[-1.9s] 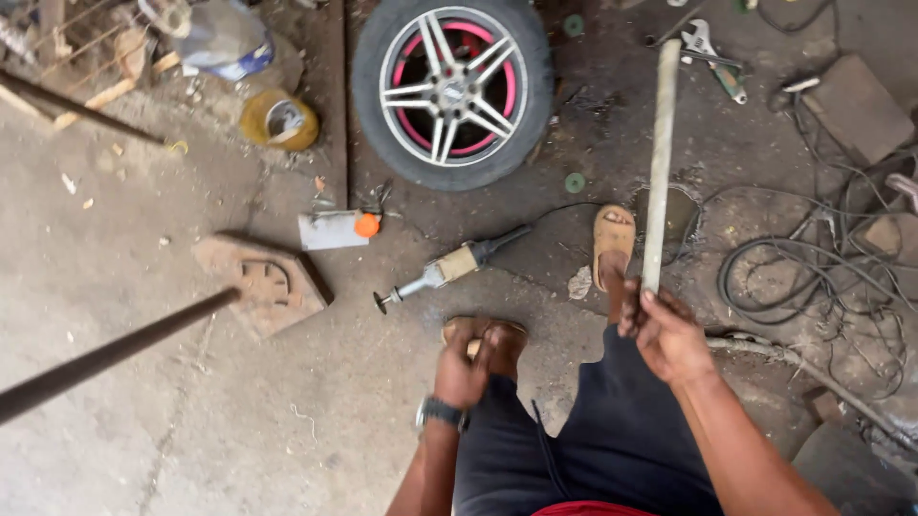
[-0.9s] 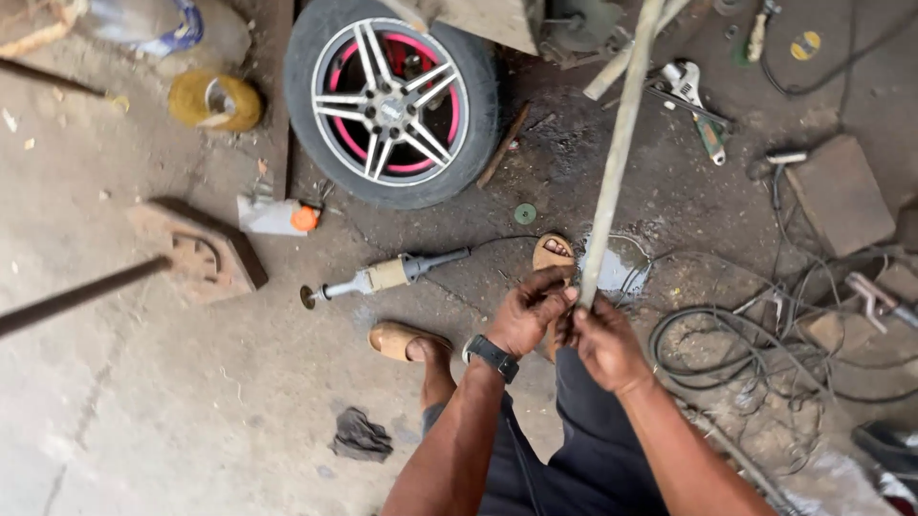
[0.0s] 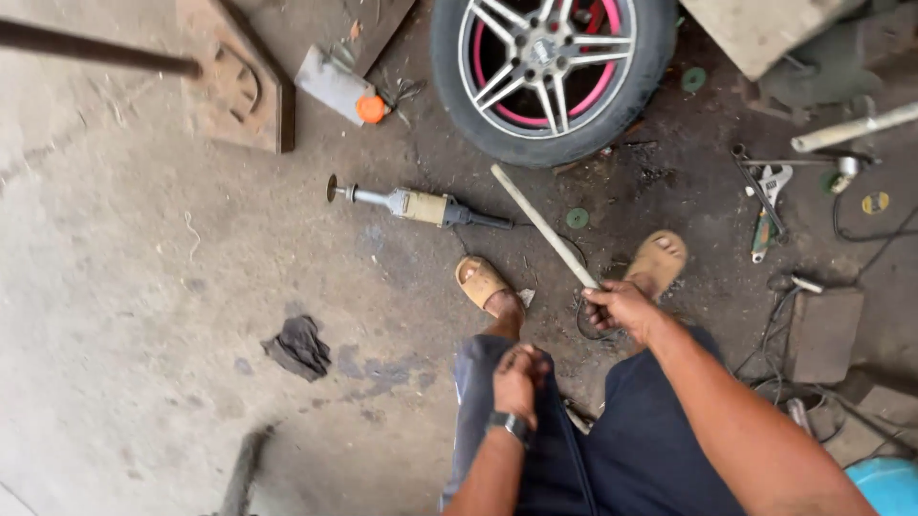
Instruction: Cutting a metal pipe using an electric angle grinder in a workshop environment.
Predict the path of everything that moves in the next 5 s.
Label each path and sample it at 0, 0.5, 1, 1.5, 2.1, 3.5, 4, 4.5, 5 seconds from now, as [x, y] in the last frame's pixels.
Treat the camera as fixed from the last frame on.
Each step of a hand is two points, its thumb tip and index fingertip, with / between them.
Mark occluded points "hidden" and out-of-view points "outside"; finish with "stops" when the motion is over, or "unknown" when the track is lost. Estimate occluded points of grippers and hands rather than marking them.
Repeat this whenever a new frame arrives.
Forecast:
short pale metal pipe: [548, 232] [520, 192] [520, 174] stops
long gray metal pipe: [858, 128] [858, 128] [858, 128] [858, 128] [858, 128] [858, 128] [858, 128] outside outside
dark steel vise handle: [800, 162] [800, 162] [800, 162] [800, 162] [831, 154] [917, 150] outside [911, 145] [879, 135]
right hand: [582, 294]/[584, 296] [566, 220]/[568, 219] [591, 206]/[602, 197] [849, 192]/[878, 165] [878, 153]/[907, 176] outside outside outside outside

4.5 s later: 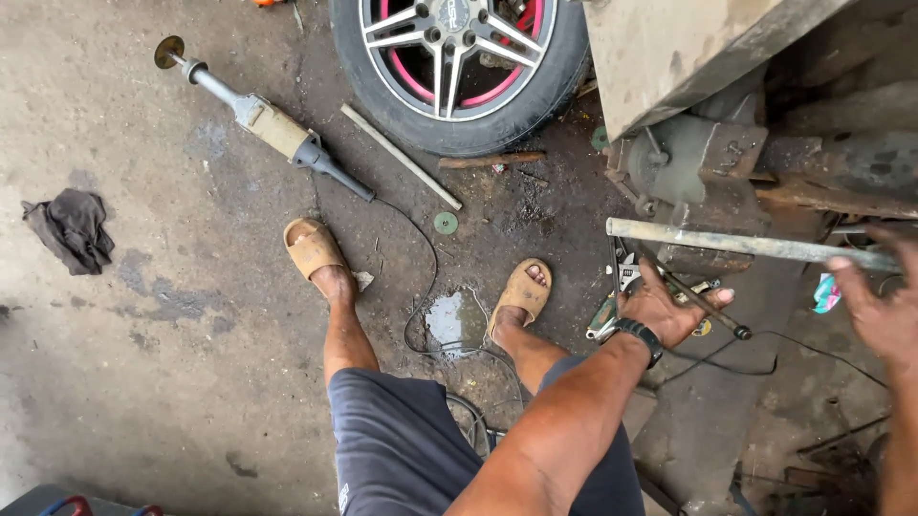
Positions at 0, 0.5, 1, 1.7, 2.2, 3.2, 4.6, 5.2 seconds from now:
short pale metal pipe: [402, 156] [402, 156] [402, 156] [402, 156] [402, 156] [404, 146] [467, 238] [720, 307]
long gray metal pipe: [775, 248] [768, 234] [610, 229] [413, 223] [361, 129] [355, 152] stops
dark steel vise handle: [694, 294] [682, 271] [672, 265] [659, 258] stops
left hand: [730, 289]/[638, 255] [796, 328]/[745, 338] [454, 279]/[452, 294] [373, 314]/[375, 317] [319, 292]/[323, 294] [334, 286]/[339, 289] [307, 295]/[315, 273] [535, 275]/[542, 263]
right hand: [835, 257]/[861, 231] [816, 251]/[858, 263] unknown

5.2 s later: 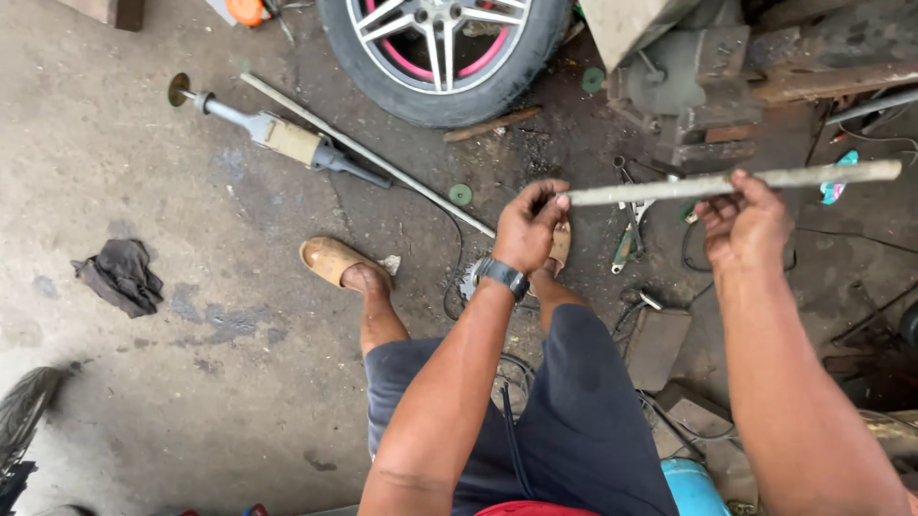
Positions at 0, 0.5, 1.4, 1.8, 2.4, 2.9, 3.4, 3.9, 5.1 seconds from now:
short pale metal pipe: [724, 183] [746, 129] [725, 137] [722, 139] [723, 140] [722, 135] [719, 133] [675, 133] hidden
dark steel vise handle: [663, 169] hidden hidden hidden [653, 180] [701, 197] [691, 187] [729, 213] hidden
left hand: [565, 201]/[568, 191] [593, 145]/[595, 135] [601, 167]/[587, 154] [599, 158]/[583, 161] [598, 173]/[590, 160] [589, 166]/[588, 163] [600, 169]/[593, 163] [596, 175]/[589, 157] [262, 119]/[261, 137]
right hand: [732, 180]/[736, 178] [778, 117]/[789, 117] [741, 128]/[763, 155] [737, 131]/[755, 151] [715, 184]/[667, 174] [758, 187]/[711, 193] [837, 185]/[776, 181] [795, 187]/[790, 184] [373, 196]/[381, 173]

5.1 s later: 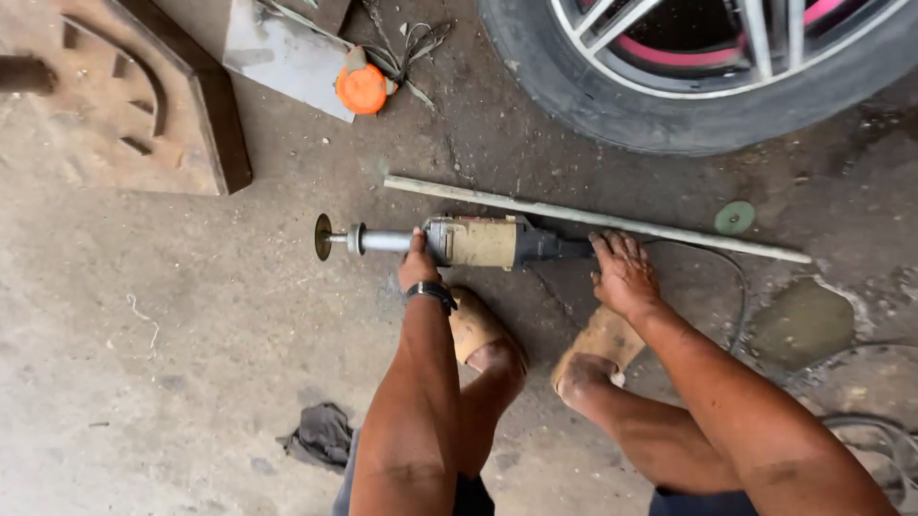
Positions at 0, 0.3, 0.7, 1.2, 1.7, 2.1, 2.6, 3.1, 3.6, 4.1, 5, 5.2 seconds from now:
corded electric grinder: [473, 242] [478, 268] [593, 481] outside outside outside outside outside outside outside outside outside
left hand: [419, 234]/[417, 251] [413, 225]/[414, 232] [431, 358]/[437, 366] unknown
right hand: [594, 275]/[593, 238] [599, 293]/[588, 260] outside/[688, 492] outside outside outside outside/[818, 488] outside/[778, 468] outside/[799, 458] outside/[794, 457] outside/[794, 445] outside/[785, 446]

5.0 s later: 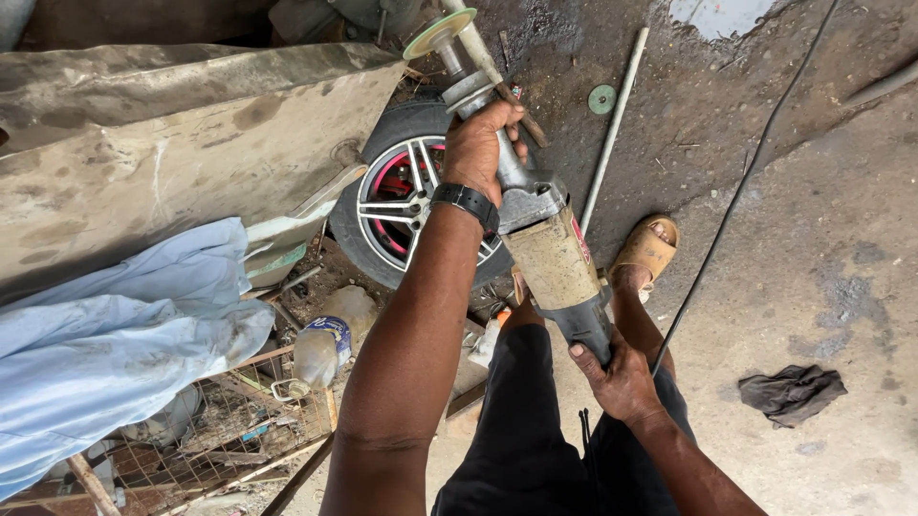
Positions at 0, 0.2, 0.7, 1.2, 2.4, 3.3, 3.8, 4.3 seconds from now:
right hand: [575, 347]/[593, 323] [575, 346]/[596, 322] [568, 343]/[591, 346] [566, 341]/[589, 341] [558, 341]/[581, 338] [558, 339]/[583, 335] [562, 337]/[586, 335] [562, 331]/[591, 330]

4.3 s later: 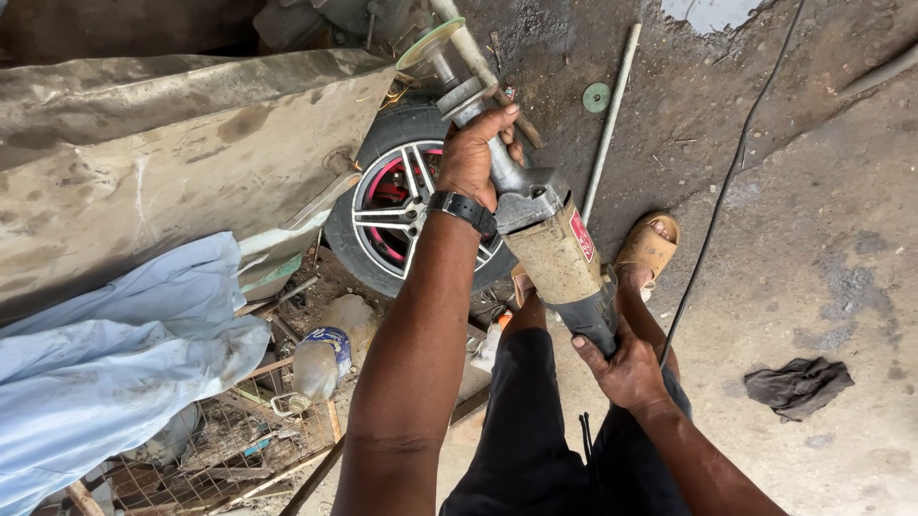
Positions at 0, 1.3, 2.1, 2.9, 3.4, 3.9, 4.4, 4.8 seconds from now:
corded electric grinder: [546, 247] [574, 243] [585, 242] [584, 237] [585, 236] [576, 244] [558, 249] [550, 246]
left hand: [519, 109]/[509, 127] [552, 85]/[521, 80] [552, 88]/[518, 85] [549, 87]/[519, 85] [549, 89]/[511, 86] [541, 96]/[514, 100] [528, 107]/[513, 122] [516, 110]/[505, 113]
right hand: [567, 337]/[596, 335] [605, 340]/[624, 289] [616, 342]/[638, 298] [618, 335]/[631, 312] [621, 335]/[631, 317] [605, 336]/[627, 293] [574, 344]/[604, 342] [579, 345]/[608, 320]

